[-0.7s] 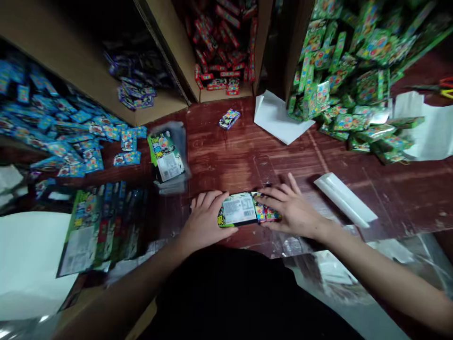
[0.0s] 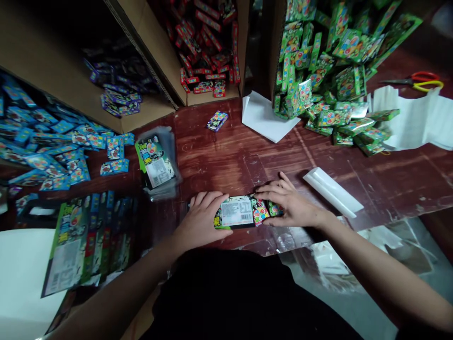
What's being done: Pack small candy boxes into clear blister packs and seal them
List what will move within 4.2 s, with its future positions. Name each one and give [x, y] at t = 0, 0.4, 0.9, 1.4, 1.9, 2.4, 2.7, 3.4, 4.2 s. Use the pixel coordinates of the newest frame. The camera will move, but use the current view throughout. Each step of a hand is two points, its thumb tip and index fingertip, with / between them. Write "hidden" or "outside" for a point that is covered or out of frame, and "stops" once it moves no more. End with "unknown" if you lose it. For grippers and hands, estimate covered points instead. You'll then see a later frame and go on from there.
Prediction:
green and black printed candy pack: [224, 213] [225, 209] [223, 213] [225, 214] [232, 199] [236, 224] [236, 224] [237, 234] [244, 205]
small green candy box: [274, 208] [267, 208] [262, 212] [263, 213] [238, 162] hidden hidden hidden hidden
left hand: [227, 230]/[229, 197] [229, 227]/[227, 194] [227, 230]/[230, 197] [229, 230]/[230, 197] [240, 205]/[213, 173] [228, 204]/[225, 185] [216, 189]/[223, 186] [230, 195]/[230, 196] [276, 165]/[280, 154]
right hand: [267, 224]/[255, 197] [262, 236]/[253, 187] [268, 228]/[258, 199] [268, 231]/[259, 199] [251, 184]/[252, 158] [245, 195]/[240, 188] [245, 195]/[246, 185] [247, 196]/[250, 200] [350, 194]/[345, 183]

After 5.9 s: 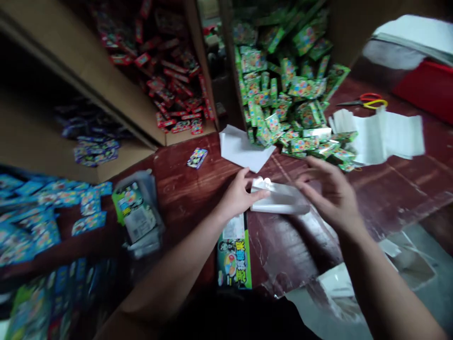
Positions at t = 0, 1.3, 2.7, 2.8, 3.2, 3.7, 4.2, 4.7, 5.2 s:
green and black printed candy pack: [234, 250] [221, 279] [215, 290] [218, 288] [214, 295] [211, 306] [206, 309] [210, 314] [165, 323]
left hand: [265, 193]/[250, 169] [207, 250]/[199, 239] [203, 281]/[191, 247] [206, 280]/[197, 250] [196, 265]/[198, 257] [201, 263]/[202, 261] [197, 271]/[201, 262] [203, 276]/[205, 269] outside/[86, 315]
right hand: [300, 188]/[306, 161] [236, 243]/[238, 205] [225, 258]/[229, 215] [226, 258]/[232, 215] [224, 263]/[239, 217] [215, 263]/[229, 213] [217, 266]/[224, 217] [214, 274]/[211, 266] [165, 274]/[161, 263]

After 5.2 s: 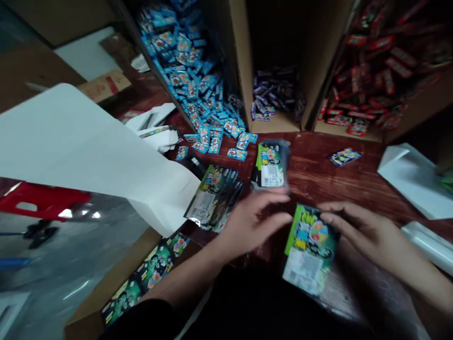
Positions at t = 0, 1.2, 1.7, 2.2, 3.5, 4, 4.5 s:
green and black printed candy pack: [310, 249] [207, 195] [200, 195] stops
green and black printed candy pack: hidden hidden [292, 221] [329, 254] [312, 216] [311, 209] [311, 209]
small purple candy box: [345, 157] [345, 157] [345, 157] [345, 157] [345, 157] [328, 156] [399, 265]
left hand: [286, 216]/[286, 199] [212, 201]/[205, 180] [304, 206]/[298, 200] [354, 259]/[350, 264] [286, 153]/[276, 148] [242, 155]/[234, 152] unknown
right hand: [327, 219]/[318, 208] [231, 177]/[238, 153] [308, 283]/[295, 258] [366, 251]/[368, 237] [329, 196]/[324, 198] [339, 158]/[322, 150] [400, 252]/[394, 242]

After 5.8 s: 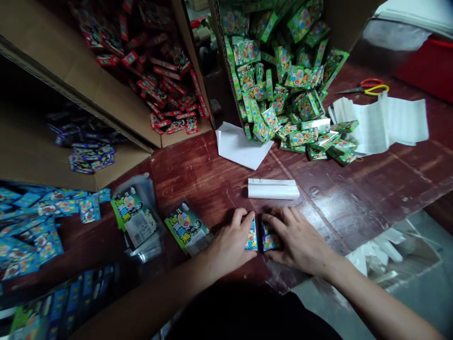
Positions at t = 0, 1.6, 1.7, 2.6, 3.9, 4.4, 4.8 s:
small purple candy box: [270, 235] [258, 227] [258, 227] [278, 238] [275, 235] [275, 236] [276, 245]
small blue candy box: [250, 234] [242, 228] [242, 228] hidden [264, 239] [256, 240] [249, 241]
small red candy box: hidden [210, 143] [243, 188] [288, 227] [288, 227] [288, 227] hidden
small green candy box: hidden [294, 155] [314, 194] [325, 220] [314, 223] [308, 226] [307, 232]
left hand: [253, 250]/[256, 214] [202, 131]/[203, 127] [241, 163]/[245, 165] [274, 248]/[276, 216] [268, 245]/[277, 206] [274, 250]/[275, 216] [209, 275]/[234, 232]
right hand: [268, 249]/[261, 215] [287, 163]/[303, 129] [306, 191]/[313, 175] [319, 231]/[333, 205] [311, 239]/[304, 196] [307, 243]/[304, 199] [280, 268]/[261, 227]

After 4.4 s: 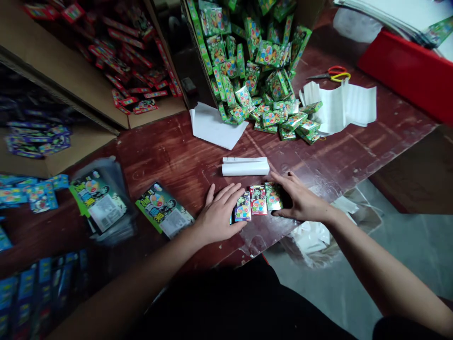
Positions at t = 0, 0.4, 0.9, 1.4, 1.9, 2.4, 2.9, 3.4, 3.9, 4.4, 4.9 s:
green and black printed candy pack: [166, 213] [167, 217] [178, 229] [188, 237] [189, 244] [188, 240] [197, 239] [197, 240] [204, 236] [206, 233] [202, 232]
small purple candy box: [243, 207] [242, 213] hidden hidden hidden hidden [231, 237] [235, 237] [233, 232] hidden hidden
small blue candy box: [226, 213] [221, 215] [221, 217] [224, 226] [224, 227] [224, 228] hidden hidden hidden hidden hidden
small red candy box: [258, 200] hidden hidden hidden hidden hidden hidden hidden [246, 224] [238, 223] hidden
small green candy box: [274, 197] [273, 203] [271, 210] [271, 210] [271, 210] [271, 210] [268, 212] [265, 217] [262, 221] [251, 222] [243, 220]
left hand: [245, 223]/[246, 192] [181, 250]/[206, 208] [181, 249]/[197, 215] [202, 253]/[200, 217] [210, 213]/[209, 219] [199, 259]/[193, 222] [208, 257]/[208, 219] [208, 259]/[211, 221] [216, 252]/[215, 216] [219, 250]/[216, 214] [217, 249]/[214, 214]
right hand: [274, 213]/[271, 174] [248, 236]/[232, 202] [226, 234]/[225, 209] [231, 244]/[226, 220] [231, 246]/[226, 220] [231, 248]/[226, 220] [236, 265]/[226, 214] [244, 248]/[231, 223] [258, 244]/[242, 210] [255, 251]/[240, 209] [254, 237]/[238, 210]

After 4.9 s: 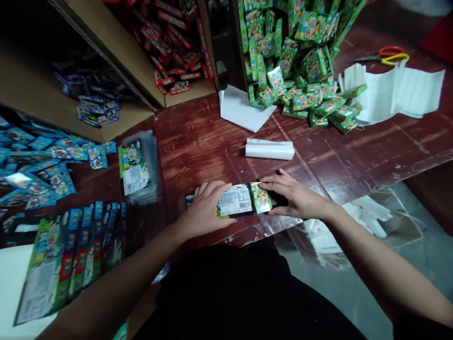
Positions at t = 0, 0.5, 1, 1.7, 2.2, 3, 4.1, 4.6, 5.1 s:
green and black printed candy pack: [221, 202] [223, 201] [234, 209] [231, 207] [232, 203] [239, 194] [234, 207] [223, 172] [234, 212]
folded white sticker sheet: [270, 149] [270, 149] [270, 149] [270, 149] [270, 149] [266, 145] [255, 147] stops
left hand: [233, 219]/[234, 187] [234, 216]/[231, 183] [228, 190]/[224, 169] [224, 174]/[228, 176] [226, 175]/[228, 175] [242, 169]/[244, 169] [230, 178]/[233, 174] [193, 198]/[174, 174] [217, 227]/[209, 224]
right hand: [270, 214]/[257, 185] [263, 211]/[249, 179] [247, 183]/[244, 175] [243, 179]/[240, 172] [243, 173]/[242, 181] [250, 131]/[250, 135] [238, 175]/[232, 140] [254, 177]/[281, 149] [242, 190]/[264, 155]

